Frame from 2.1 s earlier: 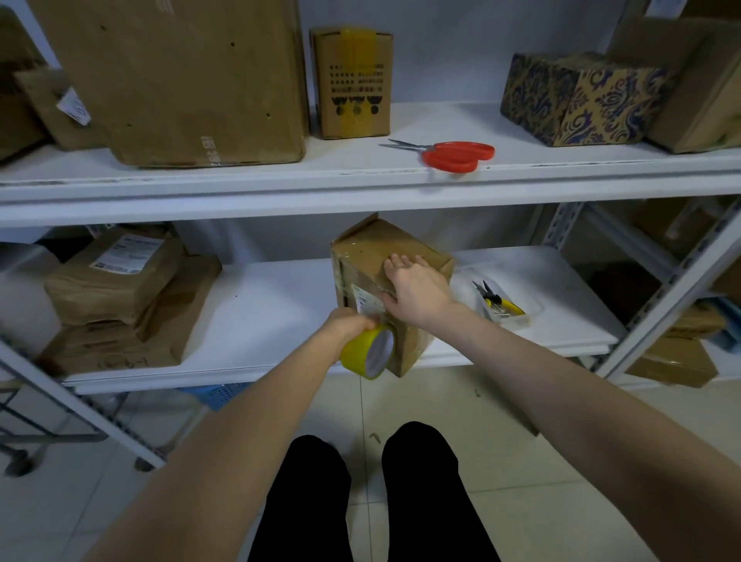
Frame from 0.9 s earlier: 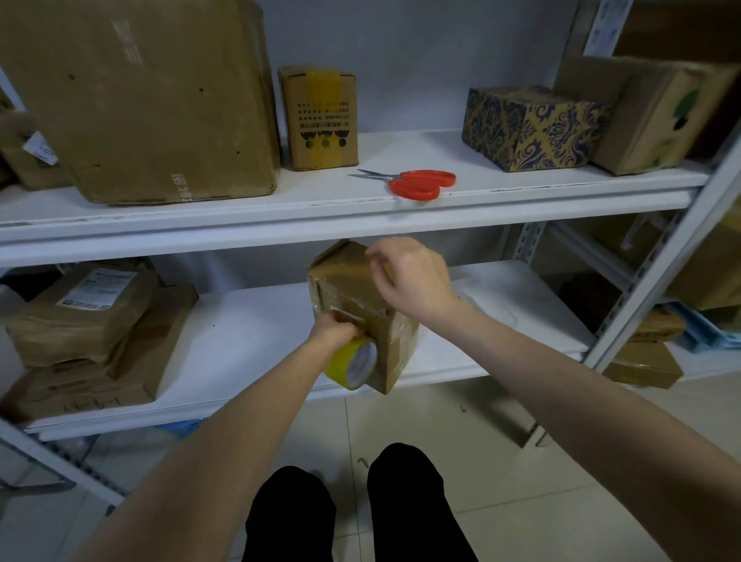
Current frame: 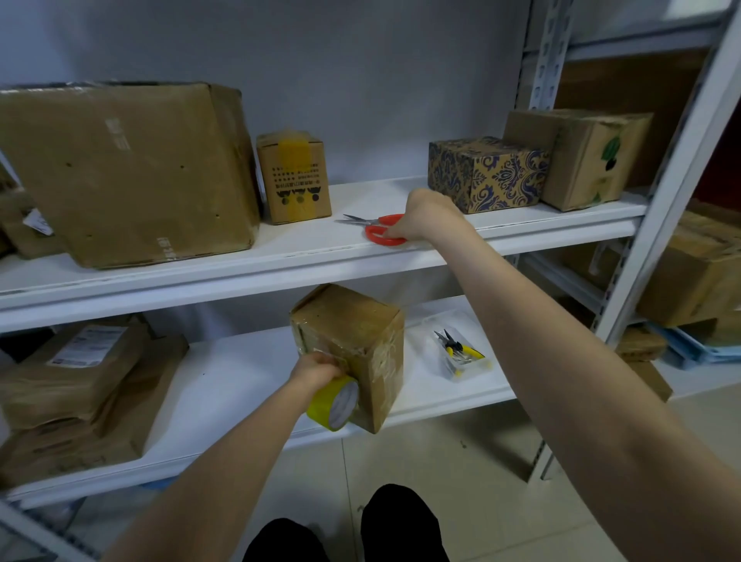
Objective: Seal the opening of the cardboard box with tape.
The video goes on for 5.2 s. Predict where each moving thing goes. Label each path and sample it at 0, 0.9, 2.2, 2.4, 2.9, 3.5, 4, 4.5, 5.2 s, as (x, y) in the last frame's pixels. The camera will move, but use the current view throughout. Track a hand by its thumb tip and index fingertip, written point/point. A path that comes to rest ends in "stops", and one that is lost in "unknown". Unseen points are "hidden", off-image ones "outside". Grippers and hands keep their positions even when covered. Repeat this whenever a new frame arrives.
yellow tape roll: (333, 401) (331, 403) (326, 410) (318, 409) (305, 389) (312, 393) (321, 392) (313, 411) (297, 381)
red-handled scissors: (380, 227) (399, 396) (373, 403) (377, 401) (382, 404) (388, 300) (375, 232) (388, 229) (388, 229)
left hand: (342, 369)/(341, 365) (332, 366)/(334, 364) (336, 376)/(336, 374) (332, 375)/(331, 366) (311, 345)/(318, 353) (323, 349)/(326, 359) (336, 348)/(338, 356) (329, 367)/(333, 373) (295, 341)/(302, 342)
right hand: (377, 229)/(409, 219) (385, 391)/(420, 417) (358, 392)/(382, 419) (360, 396)/(383, 411) (354, 397)/(381, 433) (379, 303)/(406, 312) (388, 216)/(393, 199) (361, 370)/(354, 324) (298, 337)/(309, 355)

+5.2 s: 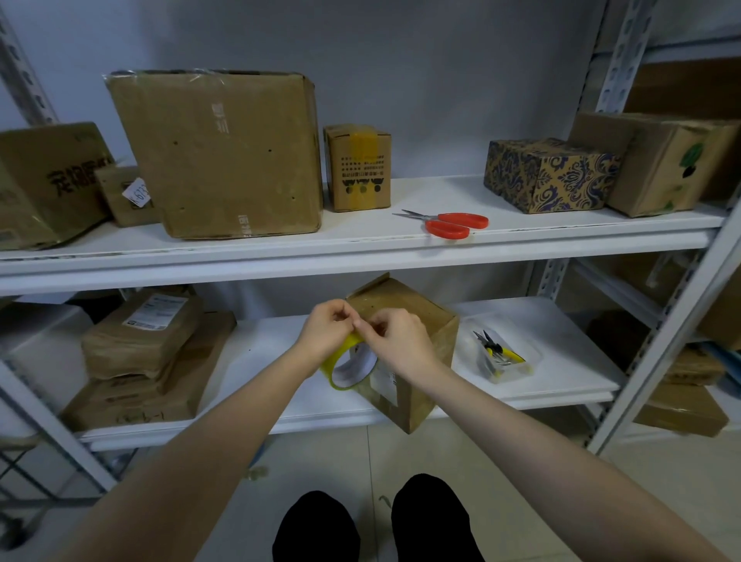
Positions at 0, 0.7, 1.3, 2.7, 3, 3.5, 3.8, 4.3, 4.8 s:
yellow tape roll: (350, 362) (360, 338) (318, 365) (316, 365) (322, 371) (341, 382) (349, 388) (356, 381) (365, 381)
small cardboard box with white label: (403, 353) (403, 353) (403, 353) (395, 351) (401, 351) (398, 346) (399, 347) (399, 345) (402, 338)
left hand: (350, 324)/(357, 325) (361, 320)/(343, 335) (335, 328)/(318, 337) (338, 336)/(361, 305) (347, 337)/(358, 308) (350, 352)/(342, 337) (365, 357)/(358, 357) (363, 347)/(359, 353) (369, 349)/(365, 349)
right hand: (356, 319)/(364, 337) (377, 309)/(385, 320) (382, 285)/(386, 293) (390, 294)/(399, 288) (358, 326)/(366, 302) (376, 328)/(364, 296) (364, 320)/(366, 299) (362, 324)/(366, 302) (437, 222)/(433, 216)

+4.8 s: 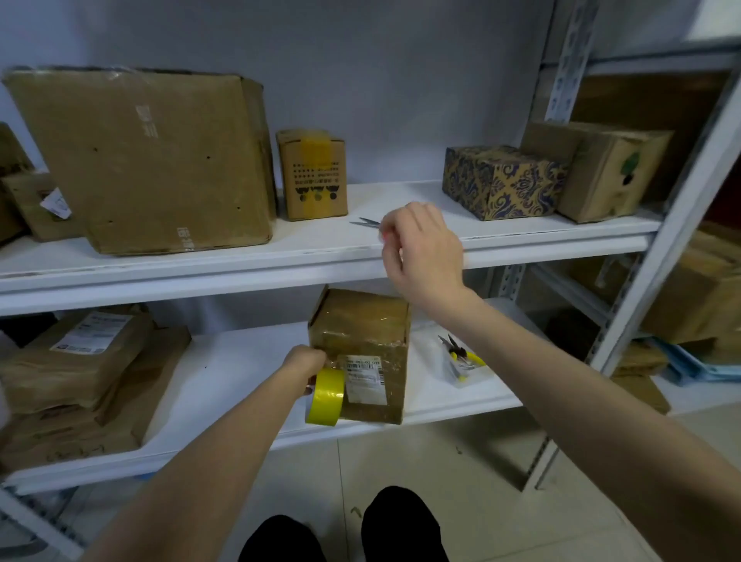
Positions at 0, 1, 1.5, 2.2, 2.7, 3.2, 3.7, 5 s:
yellow tape roll: (326, 396) (323, 398) (320, 400) (303, 398) (301, 392) (306, 398) (303, 398) (293, 398)
red-handled scissors: (370, 224) (407, 386) (379, 378) (376, 373) (389, 337) (390, 230) (405, 229) (405, 229)
left hand: (331, 362)/(326, 362) (336, 363)/(327, 360) (336, 366)/(324, 362) (323, 365)/(320, 367) (316, 353)/(318, 355) (324, 354)/(322, 366) (319, 356)/(320, 367) (311, 356)/(311, 371)
right hand: (391, 232)/(388, 225) (378, 384)/(410, 401) (351, 366)/(383, 386) (348, 370)/(378, 385) (368, 340)/(381, 345) (393, 218)/(416, 219) (339, 348)/(334, 317) (369, 322)/(397, 323)

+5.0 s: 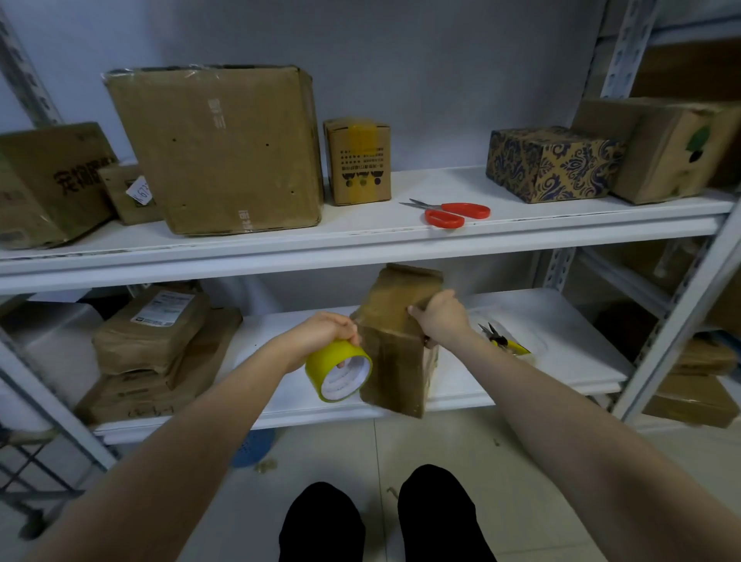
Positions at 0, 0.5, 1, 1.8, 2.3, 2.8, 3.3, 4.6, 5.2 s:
yellow tape roll: (338, 370) (355, 358) (356, 391) (361, 356) (356, 351) (355, 357) (354, 361) (369, 380) (360, 399)
left hand: (354, 332)/(355, 346) (359, 317)/(368, 324) (376, 354)/(373, 353) (379, 315)/(356, 326) (386, 315)/(391, 329) (385, 329)/(378, 344) (380, 326)/(381, 345) (372, 343)/(370, 354) (376, 365)/(358, 369)
right hand: (409, 305)/(436, 306) (369, 308)/(381, 330) (371, 348)/(372, 356) (387, 294)/(393, 305) (401, 299)/(404, 312) (388, 308)/(409, 305) (392, 324)/(385, 306) (371, 337)/(390, 318) (376, 358)/(395, 338)

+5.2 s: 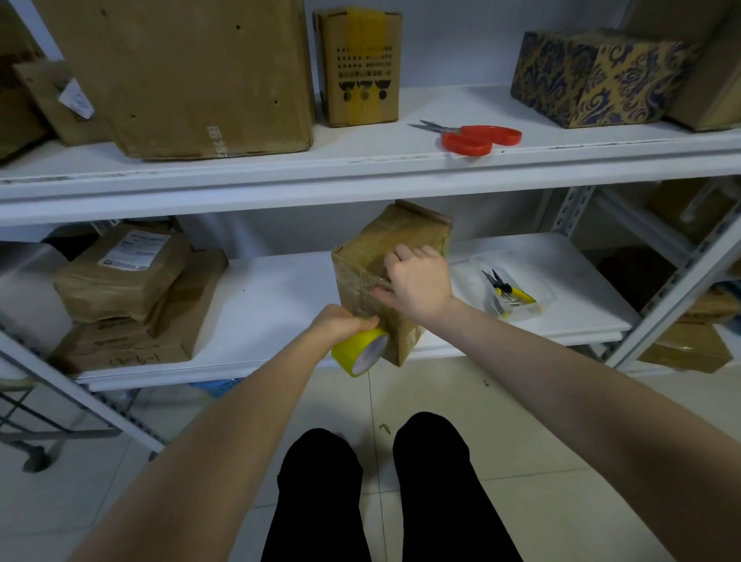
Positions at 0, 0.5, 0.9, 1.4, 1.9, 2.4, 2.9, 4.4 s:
yellow tape roll: (360, 350) (373, 347) (375, 349) (371, 346) (377, 350) (370, 350) (368, 350) (339, 343)
red-handled scissors: (469, 137) (469, 137) (452, 138) (439, 158) (463, 343) (435, 333) (420, 326) (415, 322)
left hand: (378, 315)/(358, 318) (375, 284)/(367, 270) (364, 281)/(364, 283) (371, 305)/(366, 311) (377, 312)/(377, 318) (373, 313)/(372, 316) (380, 313)/(374, 314) (368, 311)/(362, 299)
right hand: (378, 308)/(400, 286) (411, 199)/(408, 192) (447, 136)/(482, 135) (434, 168)/(459, 164) (443, 343)/(479, 357) (411, 323)/(441, 348) (394, 312)/(426, 340) (389, 312)/(430, 332)

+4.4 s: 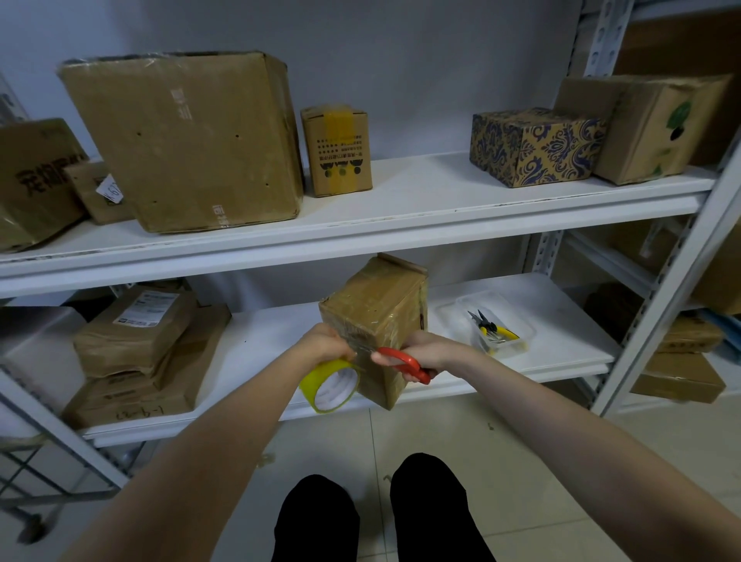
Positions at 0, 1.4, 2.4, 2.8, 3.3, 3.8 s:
yellow tape roll: (329, 385) (330, 371) (320, 391) (322, 390) (340, 377) (329, 354)
red-handled scissors: (397, 362) (427, 256) (411, 201) stops
left hand: (354, 354)/(349, 343) (351, 339)/(348, 337) (339, 360)/(342, 357) (340, 361)/(339, 358) (356, 346)/(353, 342) (333, 320)/(330, 319)
right hand: (370, 353)/(409, 370) (415, 254)/(429, 250) (376, 363)/(361, 317) (347, 333)/(359, 324) (401, 304)/(406, 275) (373, 305)/(389, 314)

